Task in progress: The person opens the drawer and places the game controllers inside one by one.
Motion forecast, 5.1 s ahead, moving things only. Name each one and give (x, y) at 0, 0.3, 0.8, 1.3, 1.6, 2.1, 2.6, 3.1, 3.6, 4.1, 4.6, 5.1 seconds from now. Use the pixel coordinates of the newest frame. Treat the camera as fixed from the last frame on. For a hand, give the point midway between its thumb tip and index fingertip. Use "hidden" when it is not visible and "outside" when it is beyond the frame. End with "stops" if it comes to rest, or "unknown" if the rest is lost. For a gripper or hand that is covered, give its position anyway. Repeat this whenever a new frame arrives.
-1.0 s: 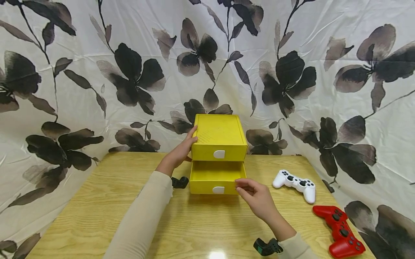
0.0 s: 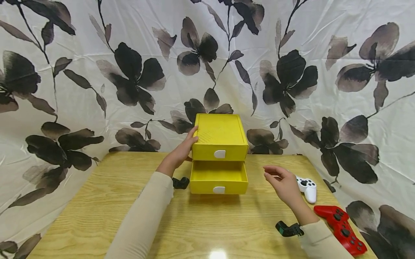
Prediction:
white game controller: (303, 185) (303, 185) (303, 185) (303, 185) (291, 180) (292, 180) (291, 180) (290, 180) (289, 180) (289, 179) (286, 177) (282, 173)
right hand: (257, 170) (261, 169) (268, 170) (275, 172) (278, 174) (282, 177) (283, 178) (284, 179) (285, 181) (283, 180) (280, 176) (275, 171)

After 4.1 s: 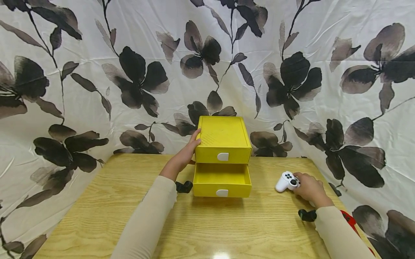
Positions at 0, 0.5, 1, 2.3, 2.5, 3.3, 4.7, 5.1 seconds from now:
white game controller: (293, 182) (290, 179) (286, 176) (278, 167) (277, 166) (271, 162) (244, 160) (234, 161)
right hand: (287, 183) (284, 178) (279, 174) (271, 163) (270, 162) (264, 159) (241, 157) (232, 159)

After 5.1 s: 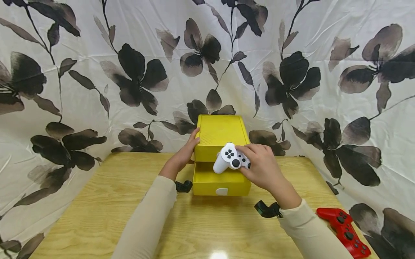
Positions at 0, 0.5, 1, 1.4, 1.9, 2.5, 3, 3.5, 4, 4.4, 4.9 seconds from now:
white game controller: (237, 160) (229, 162) (223, 164) (221, 165) (219, 168) (219, 171) (219, 172) (219, 172) stops
right hand: (232, 157) (223, 159) (217, 161) (215, 163) (213, 166) (212, 170) (210, 171) (210, 172) (211, 173) stops

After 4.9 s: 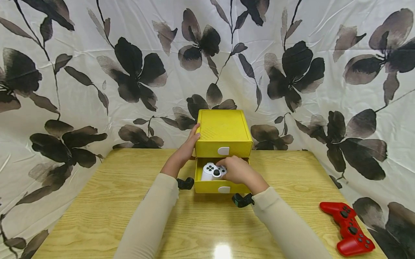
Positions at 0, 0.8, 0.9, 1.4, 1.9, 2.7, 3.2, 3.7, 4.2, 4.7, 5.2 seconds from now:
right hand: (212, 172) (213, 170) (213, 170) (215, 168) (215, 172) (218, 177) (223, 180) (224, 185) (223, 186) stops

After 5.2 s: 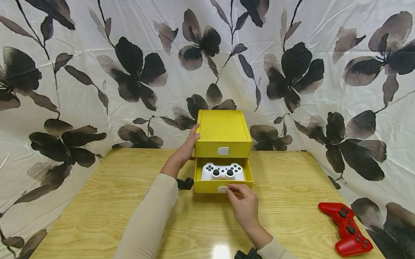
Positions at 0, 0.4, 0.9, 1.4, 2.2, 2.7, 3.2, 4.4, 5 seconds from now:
yellow drawer with white tab: (223, 186) (223, 185) (223, 181) (223, 177) (222, 170) (222, 167) stops
right hand: (220, 187) (221, 185) (221, 181) (220, 177) (219, 169) (219, 165) (219, 163) (220, 163) (222, 166)

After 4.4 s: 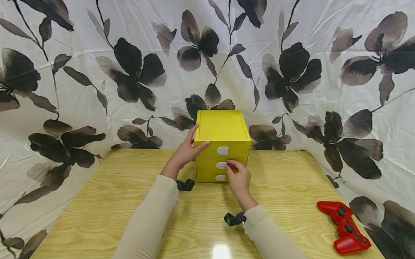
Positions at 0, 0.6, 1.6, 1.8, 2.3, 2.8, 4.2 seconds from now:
right hand: (219, 163) (221, 166) (219, 172) (218, 172) (217, 173) (216, 175) (217, 177)

